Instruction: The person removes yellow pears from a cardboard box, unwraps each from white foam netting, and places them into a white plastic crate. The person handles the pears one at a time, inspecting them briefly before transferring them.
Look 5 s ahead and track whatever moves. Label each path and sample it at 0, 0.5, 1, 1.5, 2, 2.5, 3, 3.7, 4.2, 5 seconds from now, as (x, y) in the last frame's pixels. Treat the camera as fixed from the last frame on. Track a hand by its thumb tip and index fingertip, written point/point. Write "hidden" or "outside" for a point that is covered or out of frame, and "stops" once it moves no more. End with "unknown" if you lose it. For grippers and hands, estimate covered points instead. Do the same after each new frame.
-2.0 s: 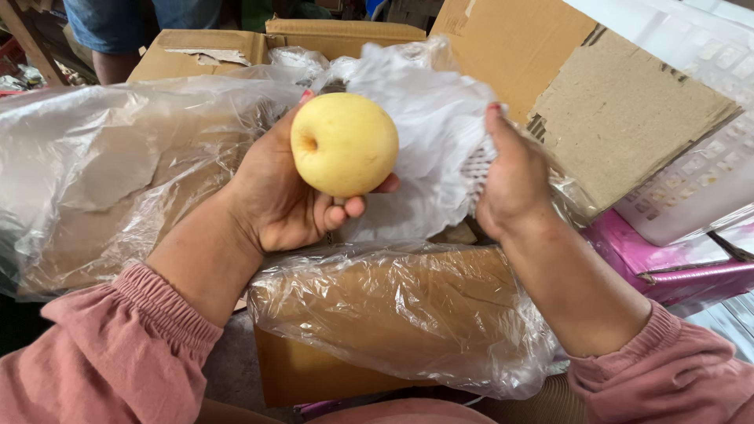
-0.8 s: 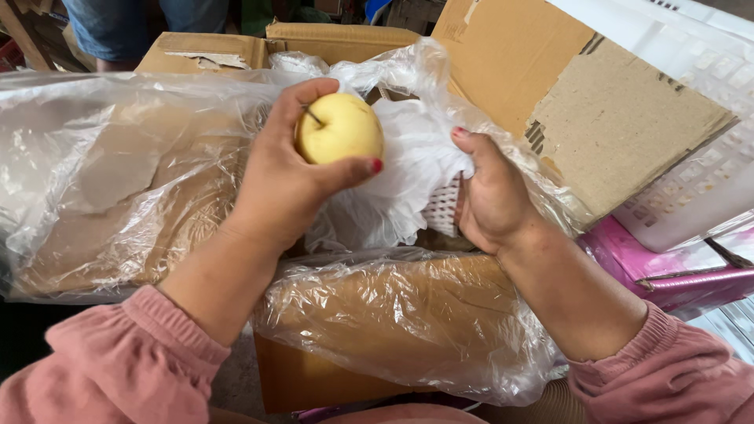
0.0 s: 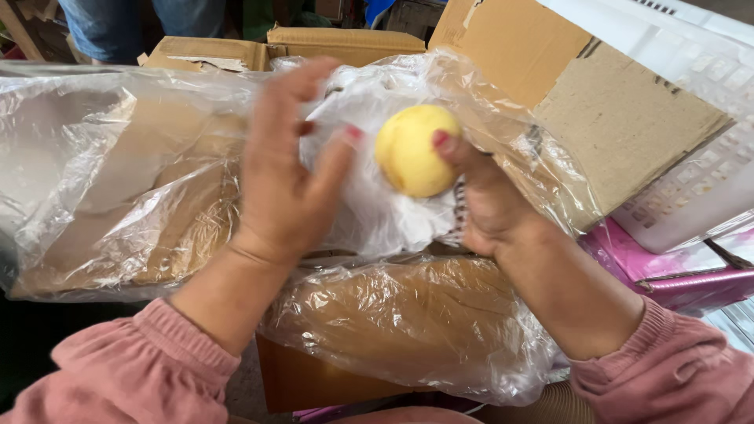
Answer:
yellow pear: (417, 151) (413, 163) (398, 185) (439, 150) (459, 139) (422, 154) (424, 162) (428, 165) stops
white tissue and foam net wrapper: (371, 177) (355, 189) (351, 167) (363, 159) (379, 176) (423, 215) (428, 223) (435, 228) stops
left hand: (344, 139)/(328, 77) (353, 126)/(314, 88) (317, 111)/(325, 119) (260, 88)/(316, 112) (349, 142)/(354, 135) (405, 182)/(403, 137) (416, 197)/(397, 131) (420, 200)/(400, 145) (420, 199)/(392, 143) (421, 203)/(407, 143)
right hand: (439, 144)/(412, 131) (409, 206)/(406, 133) (413, 225)/(402, 154) (478, 142)/(413, 127) (518, 128)/(428, 118) (443, 149)/(396, 154) (459, 154)/(403, 145) (463, 145)/(404, 142) (463, 146)/(401, 141) (472, 147)/(413, 137)

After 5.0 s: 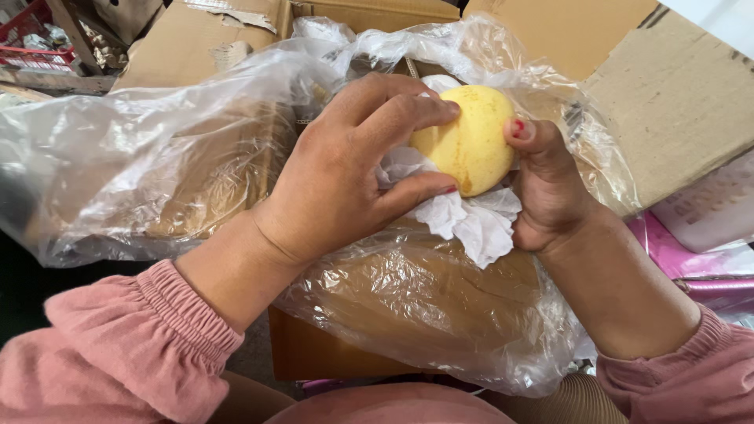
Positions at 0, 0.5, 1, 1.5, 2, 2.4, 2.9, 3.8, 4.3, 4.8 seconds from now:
yellow pear: (467, 139) (465, 138) (462, 139) (467, 141) (464, 145) (452, 139) (448, 150) (433, 144) (422, 151) (461, 125)
white tissue and foam net wrapper: (462, 214) (459, 214) (458, 215) (459, 214) (463, 218) (456, 224) (438, 216) (424, 216) (404, 213) (408, 191)
left hand: (452, 182)/(442, 114) (452, 189)/(423, 123) (447, 190)/(441, 110) (449, 189)/(434, 124) (444, 188)/(449, 115) (481, 187)/(450, 74) (420, 89)/(430, 106) (434, 100)/(404, 121) (394, 93)/(380, 124) (374, 80)/(379, 81)
right hand: (513, 123)/(444, 110) (516, 120)/(444, 115) (512, 126)/(440, 115) (513, 124)/(437, 118) (503, 128)/(434, 117) (479, 121)/(421, 136) (477, 120)/(419, 122) (416, 191)/(437, 127) (410, 195)/(425, 121) (507, 132)/(436, 103)

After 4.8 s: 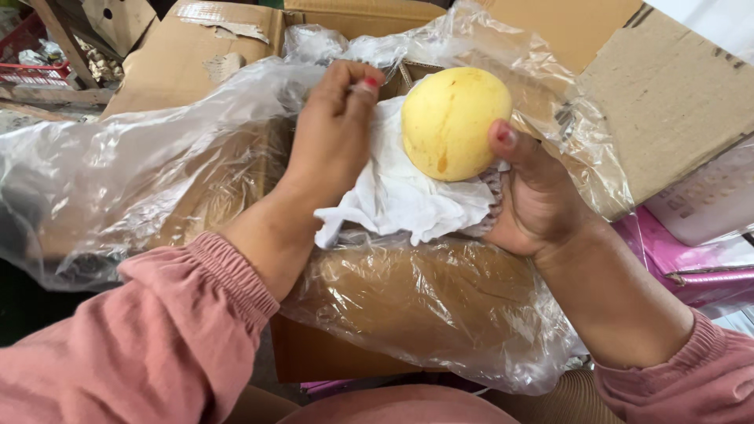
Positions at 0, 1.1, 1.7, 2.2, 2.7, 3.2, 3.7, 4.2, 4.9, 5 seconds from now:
yellow pear: (456, 124) (453, 134) (458, 127) (463, 123) (499, 97) (487, 130) (478, 137) (484, 139) (452, 167) (450, 168)
white tissue and foam net wrapper: (406, 188) (443, 226) (455, 216) (457, 228) (445, 169) (458, 234) (463, 238) (472, 234) (427, 255) (427, 252)
left hand: (371, 82)/(376, 83) (465, 141)/(448, 71) (457, 136)/(465, 66) (471, 196)/(442, 41) (393, 40)/(412, 44) (465, 177)/(457, 71) (475, 158)/(445, 77) (455, 173)/(448, 88) (440, 128)/(467, 100) (431, 124)/(467, 105)
right hand: (500, 129)/(432, 103) (495, 99)/(431, 126) (508, 84)/(426, 115) (523, 85)/(437, 110) (551, 80)/(465, 76) (552, 100)/(466, 101) (530, 97)/(452, 115) (534, 93)/(458, 115) (485, 164)/(431, 160) (480, 169)/(428, 166)

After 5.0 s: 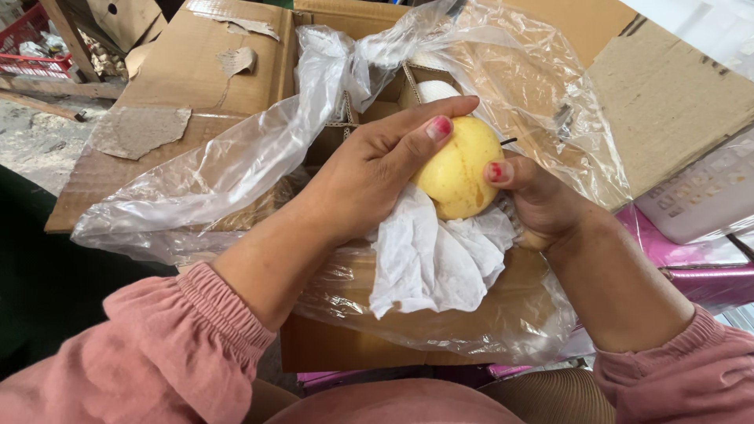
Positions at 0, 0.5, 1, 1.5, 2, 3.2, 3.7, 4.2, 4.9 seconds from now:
yellow pear: (458, 167) (447, 176) (443, 177) (481, 135) (574, 105) outside hidden hidden hidden
white tissue and foam net wrapper: (434, 250) (424, 247) (424, 246) (411, 186) (497, 134) outside hidden hidden hidden
yellow pear: hidden hidden hidden hidden hidden hidden (312, 85) (312, 85) (328, 73)
white tissue and foam net wrapper: hidden hidden hidden hidden hidden hidden (313, 95) (313, 95) (331, 80)
clear plastic box liner: (265, 147) (265, 147) (265, 147) (265, 147) (265, 147) (373, 215) (325, 201) (337, 209) (368, 235)
left hand: (442, 123)/(477, 106) (438, 116)/(446, 122) (438, 113)/(424, 119) (351, 57)/(380, 72) (430, 95)/(487, 171) (401, 134)/(398, 133) (153, 16)/(147, 7) (279, 21)/(279, 22) (321, 76)/(321, 58)
right hand: (488, 169)/(434, 166) (457, 209)/(429, 146) (448, 210)/(419, 148) (513, 167)/(452, 121) (646, 111)/(486, 88) (671, 4)/outside unknown

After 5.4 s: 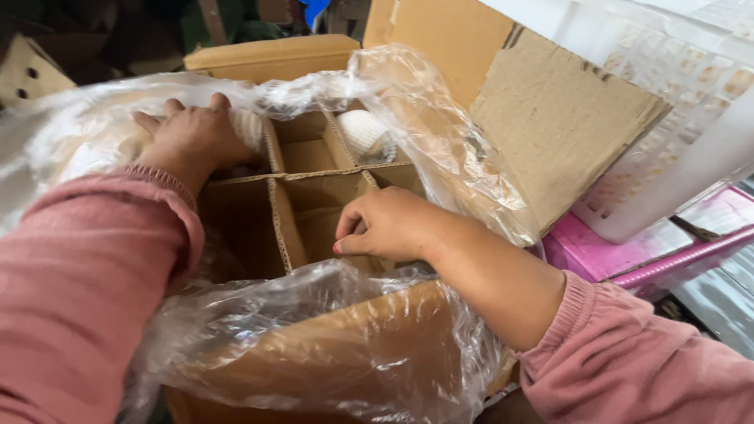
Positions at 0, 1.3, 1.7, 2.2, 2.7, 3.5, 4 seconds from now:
yellow pear: (245, 133) (342, 164) (338, 170) (337, 180) (349, 185) (334, 193) (337, 185)
white tissue and foam net wrapper: (249, 137) (351, 188) (350, 187) (322, 189) (315, 194) (330, 198) (341, 214)
left hand: (250, 152)/(216, 109) (340, 167)/(319, 157) (313, 138)/(326, 148) (281, 125)/(304, 134) (288, 123)/(335, 134) (293, 158)/(286, 167) (307, 183)/(313, 146)
right hand: (337, 251)/(346, 243) (416, 120)/(357, 139) (415, 124)/(357, 142) (410, 112)/(348, 145) (354, 174)/(349, 165) (359, 176)/(353, 156) (364, 158)/(359, 144)

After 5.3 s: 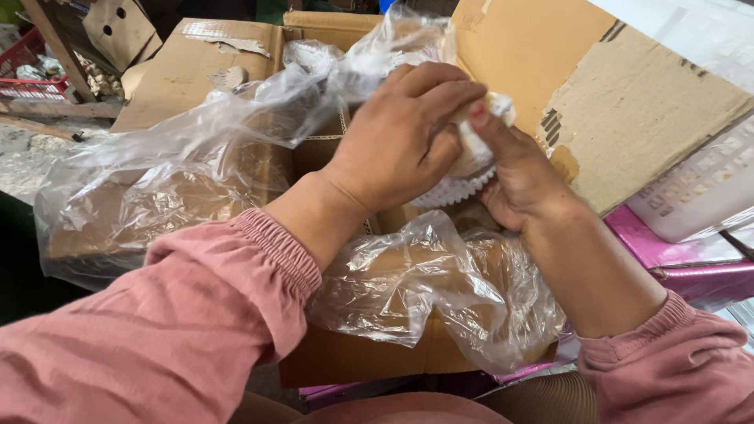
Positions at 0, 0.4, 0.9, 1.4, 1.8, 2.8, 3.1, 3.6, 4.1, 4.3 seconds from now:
yellow pear: (474, 135) (467, 132) (455, 128) (445, 143) (421, 141) (411, 128) (413, 134) (425, 148) (422, 143) (424, 140)
white tissue and foam net wrapper: (464, 171) (454, 176) (452, 165) (462, 183) (438, 181) (452, 165) (447, 170) (457, 184) (459, 176) (461, 174)
left hand: (441, 124)/(463, 92) (460, 125)/(454, 111) (422, 112)/(422, 91) (448, 190)/(455, 102) (442, 194)/(416, 102) (430, 120)/(392, 89) (439, 153)/(397, 105) (447, 182)/(412, 105) (438, 175)/(416, 103) (438, 172)/(418, 102)
right hand: (479, 111)/(445, 114) (504, 96)/(448, 110) (476, 106)/(461, 107) (457, 128)/(462, 121) (442, 154)/(444, 115) (475, 144)/(461, 117) (464, 132)/(451, 115) (461, 124)/(454, 123) (469, 119)/(472, 106) (471, 123)/(471, 118)

